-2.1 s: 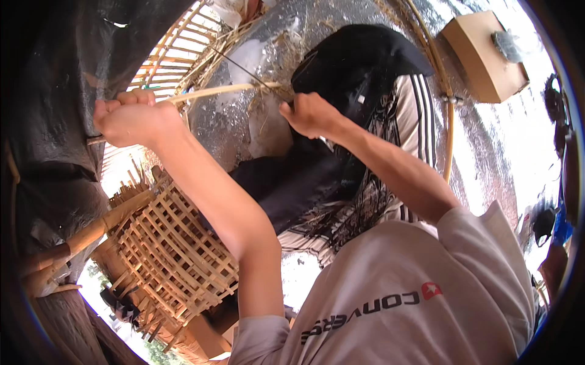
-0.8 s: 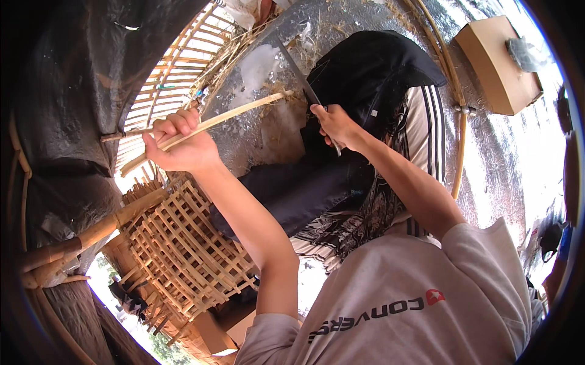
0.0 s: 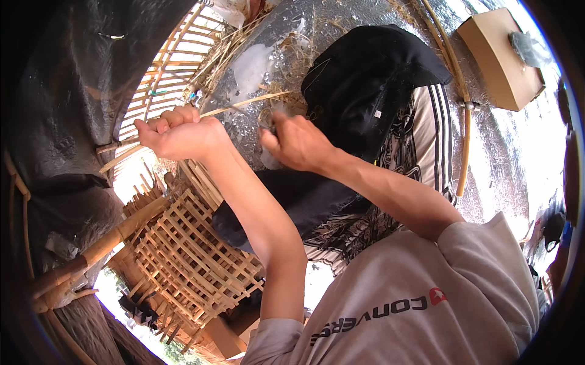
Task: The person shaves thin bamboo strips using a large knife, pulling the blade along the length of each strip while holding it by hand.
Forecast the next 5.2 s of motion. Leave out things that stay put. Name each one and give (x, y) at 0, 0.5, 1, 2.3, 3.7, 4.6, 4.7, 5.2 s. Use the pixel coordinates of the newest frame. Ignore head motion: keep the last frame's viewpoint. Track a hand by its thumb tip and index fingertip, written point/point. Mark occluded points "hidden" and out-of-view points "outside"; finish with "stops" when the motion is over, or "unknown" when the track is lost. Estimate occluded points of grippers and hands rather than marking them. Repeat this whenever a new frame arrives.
thin bamboo strip: (208, 114) (214, 115) (209, 112) (210, 120) (199, 124) (189, 153) (188, 166) (191, 159)
large knife: (267, 102) (291, 95) (289, 94) (281, 93) (316, 123) (271, 104) (256, 116) (256, 112)
left hand: (136, 127)/(169, 142) (144, 120)/(172, 133) (137, 116)/(166, 123) (138, 135)/(170, 148) (143, 132)/(163, 144) (134, 184)/(146, 149) (127, 222)/(145, 185) (114, 210)/(150, 193)
right hand: (273, 131)/(290, 131) (300, 121)/(314, 127) (295, 123)/(310, 127) (300, 118)/(318, 130) (326, 142)/(344, 150) (294, 136)/(316, 146) (276, 143)/(301, 144) (285, 138)/(304, 140)

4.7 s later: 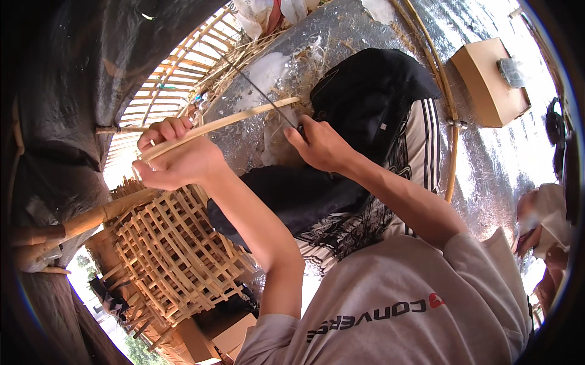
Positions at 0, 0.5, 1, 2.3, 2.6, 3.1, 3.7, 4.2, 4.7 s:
thin bamboo strip: (210, 127) (217, 117) (225, 109) (227, 103) (224, 104) (215, 106) (213, 94) (214, 103) (223, 95)
large knife: (272, 104) (271, 104) (295, 103) (279, 90) (289, 91) (284, 98) (285, 100) (292, 102) (287, 100)
left hand: (134, 167)/(162, 136) (128, 146)/(169, 141) (154, 111)/(165, 134) (163, 113)/(176, 131) (160, 113)/(173, 132) (147, 107)/(163, 133) (150, 86)/(160, 112) (148, 102)/(155, 127) (152, 85)/(161, 112)
right hand: (287, 130)/(307, 136) (293, 130)/(309, 137) (307, 123)/(323, 132) (297, 110)/(307, 126) (301, 111)/(311, 128) (295, 120)/(306, 127) (298, 121)/(308, 132) (301, 126)/(314, 139) (303, 122)/(313, 136)

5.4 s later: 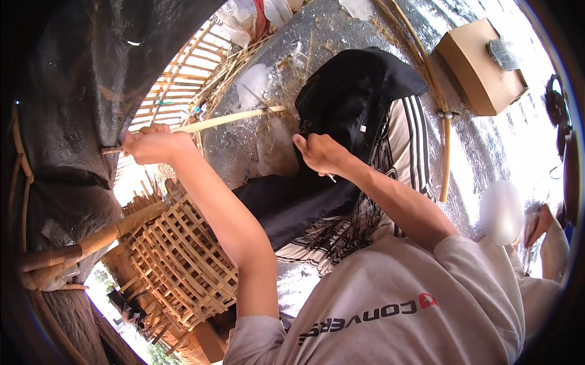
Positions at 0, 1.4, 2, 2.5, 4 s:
thin bamboo strip: (201, 125) (198, 122) (193, 126) (210, 138) (196, 152)
large knife: (282, 121) (291, 130) (305, 131) (239, 122) (275, 122)
left hand: (128, 139)/(141, 140) (128, 134)/(132, 119) (130, 129)/(146, 143) (130, 180)/(169, 166) (134, 170)/(158, 183)
right hand: (299, 141)/(314, 160) (308, 146)/(322, 158) (320, 163)/(327, 158) (270, 151)/(285, 157) (293, 143)/(311, 152)

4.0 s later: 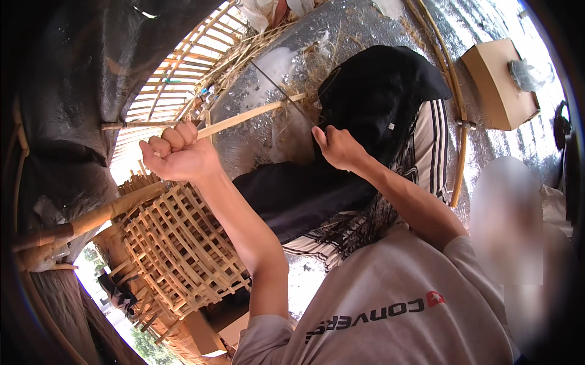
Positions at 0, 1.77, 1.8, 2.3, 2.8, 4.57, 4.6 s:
thin bamboo strip: (214, 129) (257, 90) (253, 79) (201, 86) (180, 149) (160, 147) (162, 145)
large knife: (297, 108) (312, 136) (312, 136) (312, 136) (312, 136) (276, 99) (274, 102)
left hand: (140, 142)/(166, 160) (193, 186)/(204, 179) (197, 185)/(203, 170) (121, 131)/(135, 101) (127, 141)/(144, 144) (117, 177)/(143, 161) (116, 177)/(143, 160)
right hand: (314, 132)/(329, 143) (263, 39)/(266, 49) (259, 27)/(261, 39) (217, 113)/(222, 97) (427, 64)/(423, 22) (301, 136)/(314, 133) (292, 134)/(307, 133)

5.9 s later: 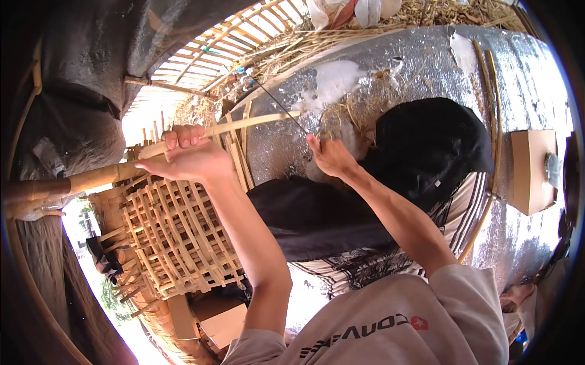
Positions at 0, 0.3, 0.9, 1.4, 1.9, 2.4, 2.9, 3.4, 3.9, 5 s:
thin bamboo strip: (218, 130) (218, 133) (223, 132) (224, 133) (223, 126) (221, 128) (216, 144) (232, 127) (231, 116) (220, 130)
large knife: (292, 119) (277, 123) (294, 121) (279, 132) (293, 128) (334, 144) (282, 132) (260, 128) (295, 131) (332, 143)
left hand: (131, 170)/(171, 142) (141, 171)/(176, 150) (143, 166)/(182, 147) (142, 169)/(178, 151) (138, 160)/(174, 142) (139, 156)/(173, 140) (143, 184)/(170, 158) (148, 157)/(191, 138) (142, 143)/(188, 129) (136, 157)/(170, 144)
right hand: (302, 137)/(316, 155) (297, 143)/(311, 157) (311, 142)/(326, 156) (294, 150)/(308, 159) (313, 144)/(325, 159) (338, 152)/(354, 176) (300, 150)/(313, 167) (291, 157)/(304, 166) (310, 147)/(323, 165) (343, 153)/(353, 170)

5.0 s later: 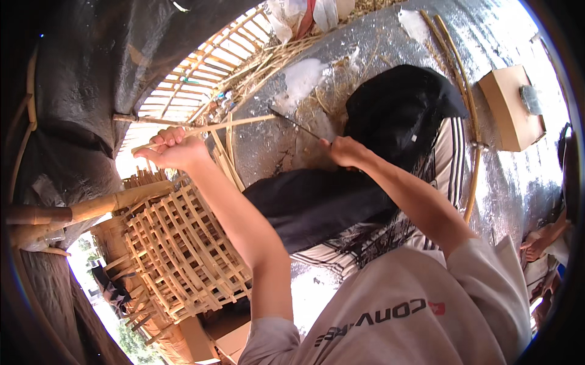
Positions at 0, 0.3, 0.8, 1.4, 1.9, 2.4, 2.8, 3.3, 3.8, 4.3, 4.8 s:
thin bamboo strip: (203, 130) (203, 138) (208, 134) (209, 118) (208, 131) (204, 132) (206, 125) (205, 147) (261, 145) (315, 166) (394, 124)
large knife: (309, 132) (285, 124) (266, 132) (256, 126) (284, 137) (293, 133) (305, 134) (314, 134) (324, 146) stops
left hand: (131, 161)/(161, 147) (133, 170)/(165, 157) (139, 168)/(173, 156) (135, 141)/(169, 135) (135, 163)/(164, 153) (134, 159)/(163, 147) (132, 148)/(162, 141) (130, 196)/(152, 183) (180, 201)/(178, 199) (185, 202)/(203, 203) (256, 129)/(294, 108)
right hand: (321, 138)/(336, 155) (301, 133)/(320, 152) (283, 144)/(302, 155) (287, 141)/(303, 155) (295, 145)/(313, 161) (302, 138)/(319, 155) (310, 136)/(324, 155) (325, 141)/(340, 154) (360, 118)/(352, 119) (439, 137)/(429, 132) (433, 152)/(437, 147)

